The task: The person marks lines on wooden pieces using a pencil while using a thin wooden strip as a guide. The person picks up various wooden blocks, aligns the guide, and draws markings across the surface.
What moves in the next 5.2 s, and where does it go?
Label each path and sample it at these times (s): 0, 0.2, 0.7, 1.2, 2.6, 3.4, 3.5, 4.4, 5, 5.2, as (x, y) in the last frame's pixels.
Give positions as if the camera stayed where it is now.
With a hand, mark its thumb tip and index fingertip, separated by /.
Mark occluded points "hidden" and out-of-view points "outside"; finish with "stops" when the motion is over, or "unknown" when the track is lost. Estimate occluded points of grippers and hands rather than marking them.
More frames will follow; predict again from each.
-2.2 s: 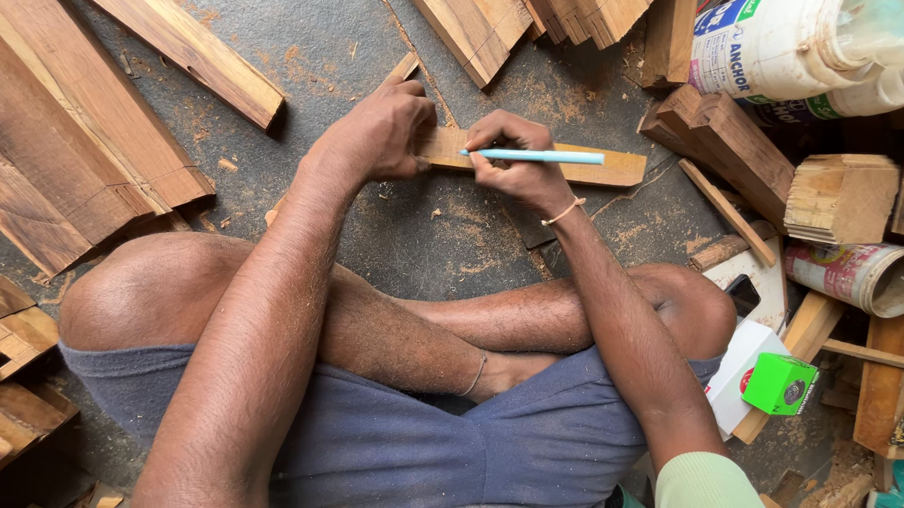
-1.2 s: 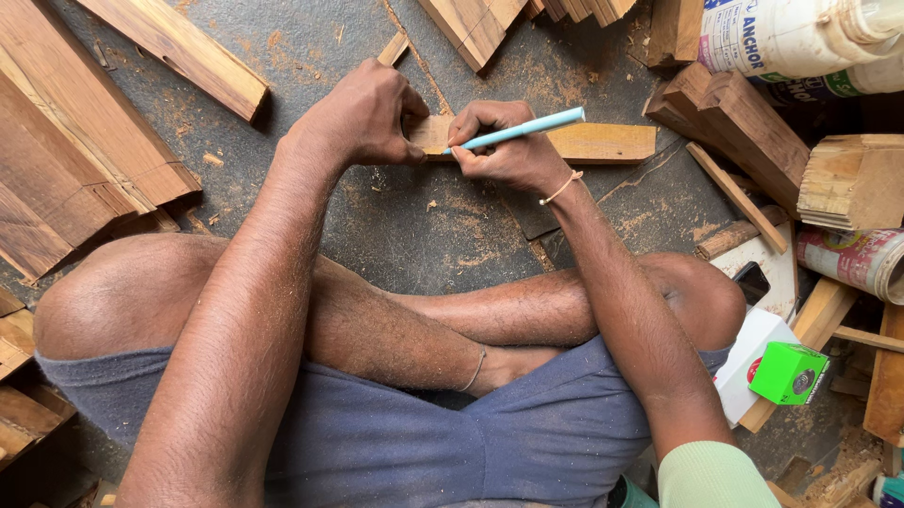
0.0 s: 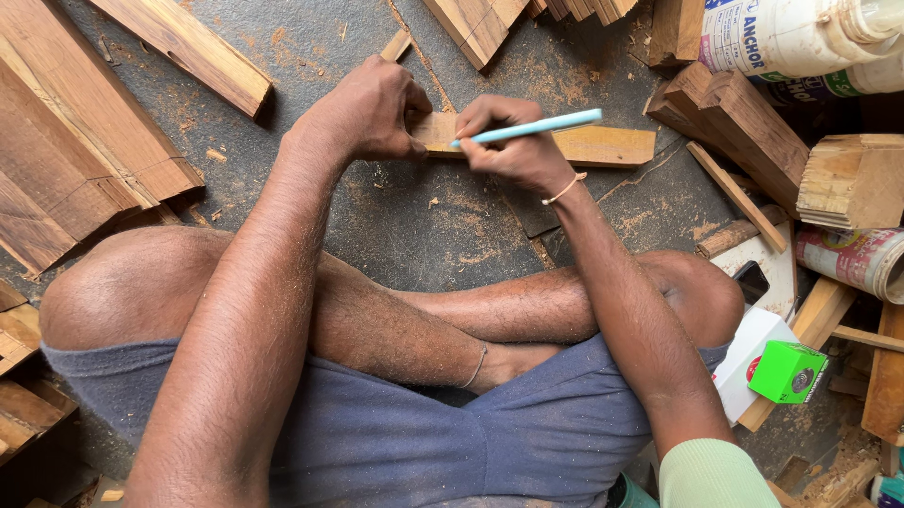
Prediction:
light blue pen: (528, 128) (580, 119) (610, 170) (600, 157) (594, 161) (606, 172) (606, 171) (599, 184) (635, 185) (636, 186)
yellowish wooden block with tapered end: (444, 134) (472, 139) (401, 102) (401, 107) (396, 115) (394, 118) (394, 120) (390, 116) (400, 113) (399, 105)
thin wooden guide strip: (395, 48) (347, 29) (259, 79) stops
left hand: (414, 150)/(419, 113) (376, 123)/(387, 104) (431, 129)/(466, 86) (453, 159)/(469, 107) (452, 162)/(466, 107) (453, 160)/(458, 117) (454, 162)/(462, 116) (453, 142)/(466, 123) (471, 131)/(476, 126) (470, 129)/(475, 126)
right hand: (464, 142)/(468, 140) (512, 110)/(516, 109) (550, 164)/(554, 154) (535, 159)/(544, 155) (532, 162)/(541, 157) (545, 148)/(554, 147) (546, 147)/(556, 146) (546, 151)/(557, 154) (580, 143)/(592, 142) (580, 143)/(592, 140)

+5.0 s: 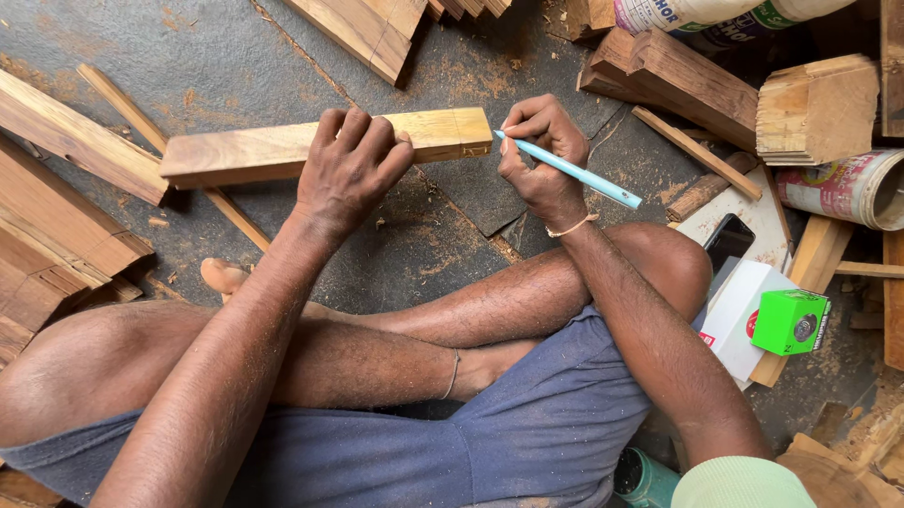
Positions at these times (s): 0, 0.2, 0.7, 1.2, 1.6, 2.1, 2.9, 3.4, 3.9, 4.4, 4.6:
light blue pen: (569, 169) (571, 169) (541, 160) (533, 155) (528, 168) (526, 167) (526, 165) (533, 163) (543, 151) (561, 151) (559, 148)
thin wooden guide strip: (164, 143) (164, 143) (164, 143) (164, 143) (164, 143) (164, 143) (164, 143) (164, 143) (164, 143) (189, 197) (177, 181)
pale and reddish wooden plank: (78, 138) (78, 138) (78, 138) (78, 138) (78, 138) (78, 138) (78, 138) (78, 138) (78, 138) outside outside
left hand: (396, 150)/(397, 145) (395, 148)/(396, 145) (400, 164)/(408, 126) (388, 173)/(388, 138) (392, 187)/(385, 138) (394, 188)/(387, 138) (395, 189)/(387, 137) (387, 173)/(375, 129) (202, 129)/(146, 102) (181, 166)/(157, 86) (150, 145)/(130, 98)
right hand: (506, 138)/(515, 135) (505, 139)/(515, 134) (476, 155)/(481, 147) (473, 147)/(481, 145) (472, 146)/(480, 145) (471, 144)/(478, 144) (470, 143)/(477, 144) (472, 145)/(481, 144) (485, 133)/(492, 133) (504, 135)/(511, 132) (506, 137)/(513, 134)

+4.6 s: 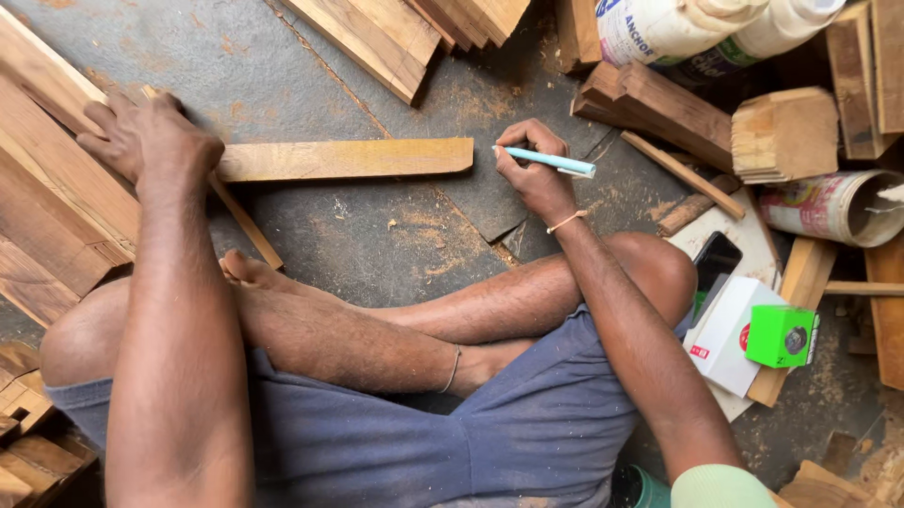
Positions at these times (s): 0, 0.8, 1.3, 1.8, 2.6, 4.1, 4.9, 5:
light blue pen: (545, 159) (549, 168) (511, 166) (491, 163) (481, 161) (479, 164) (472, 169) (471, 178)
thin wooden guide strip: (216, 183) (445, 169) stops
pale and reddish wooden plank: (54, 82) (190, 184) stops
left hand: (195, 159)/(183, 122) (441, 134)/(437, 82) (439, 202)/(448, 115) (437, 208)/(445, 115) (440, 207)/(437, 114) stops
right hand: (498, 151)/(505, 148) (500, 146)/(504, 137) (478, 146)/(472, 137) (462, 151)/(464, 142) (451, 146)/(455, 144) (454, 153)/(456, 145) (450, 159)/(450, 151) (452, 169)/(450, 164)

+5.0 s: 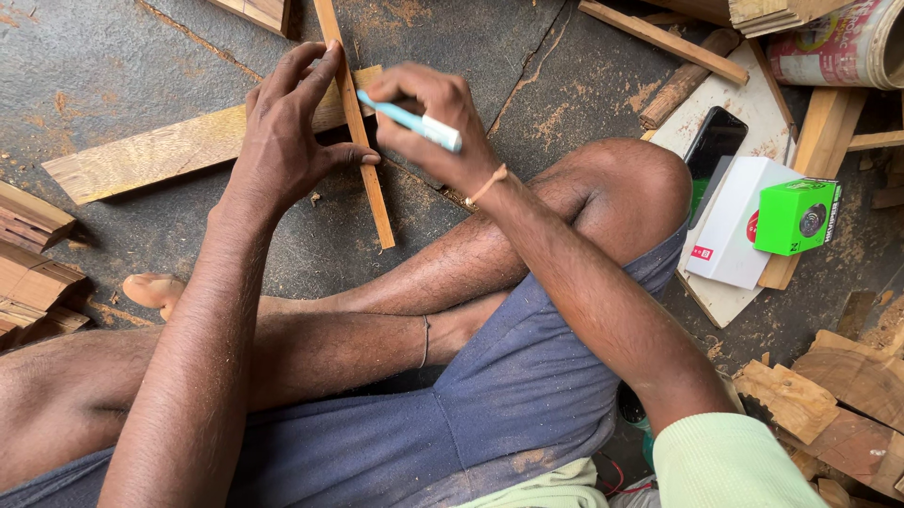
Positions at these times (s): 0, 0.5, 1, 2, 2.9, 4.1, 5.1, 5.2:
light blue pen: (410, 120) (404, 101) (456, 108) (433, 73) (439, 108) (424, 133) (531, 66) (538, 94)
yellowish wooden block with tapered end: (212, 137) (212, 137) (212, 137) (212, 137) (212, 137) (212, 137) (373, 109) (370, 102)
thin wooden guide strip: (356, 123) (354, 123) (359, 124) (365, 114) (360, 115) (357, 115) (193, 123) (231, 126)
left hand: (375, 169)/(335, 44) (376, 170)/(335, 45) (377, 170)/(333, 44) (386, 162)/(339, 35) (383, 169)/(333, 40) (379, 161)/(329, 33) (216, 144)/(120, 42) (255, 146)/(178, 59)
right hand: (381, 113)/(377, 108) (373, 93)/(372, 84) (413, 88)/(403, 84) (393, 74)/(382, 59) (400, 111)/(390, 108) (391, 125)/(380, 124) (480, 45)/(484, 16) (460, 44)/(441, 26)

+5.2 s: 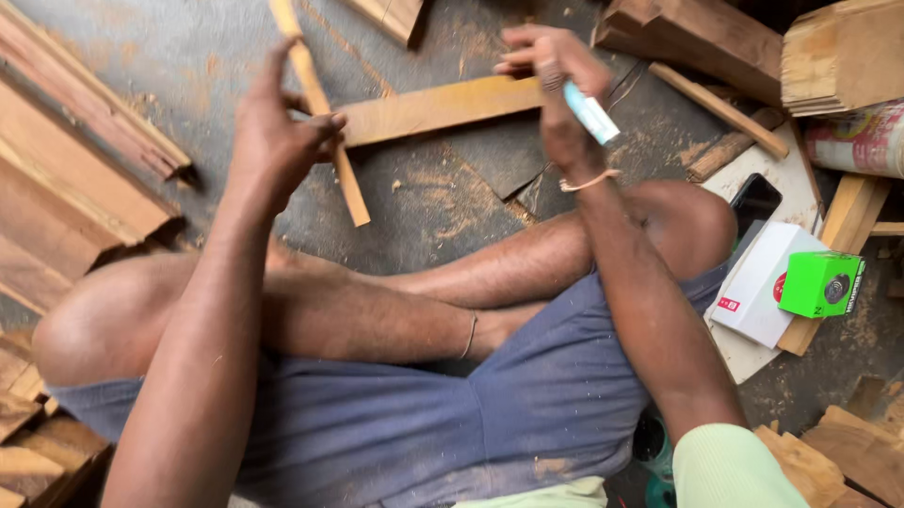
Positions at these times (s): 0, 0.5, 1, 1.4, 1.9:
light blue pen: (589, 113) (419, 124) (394, 117) (389, 121) (384, 127)
thin wooden guide strip: (319, 107) (324, 131) (323, 139) (323, 142) (329, 146)
left hand: (336, 127)/(291, 46) (329, 154)/(287, 64) (331, 169)/(277, 76) (332, 168)/(279, 86) (332, 165)/(290, 97)
right hand: (533, 62)/(516, 49) (368, 116)/(368, 102) (346, 123)/(346, 116) (339, 124)/(339, 117) (338, 127)/(338, 118)

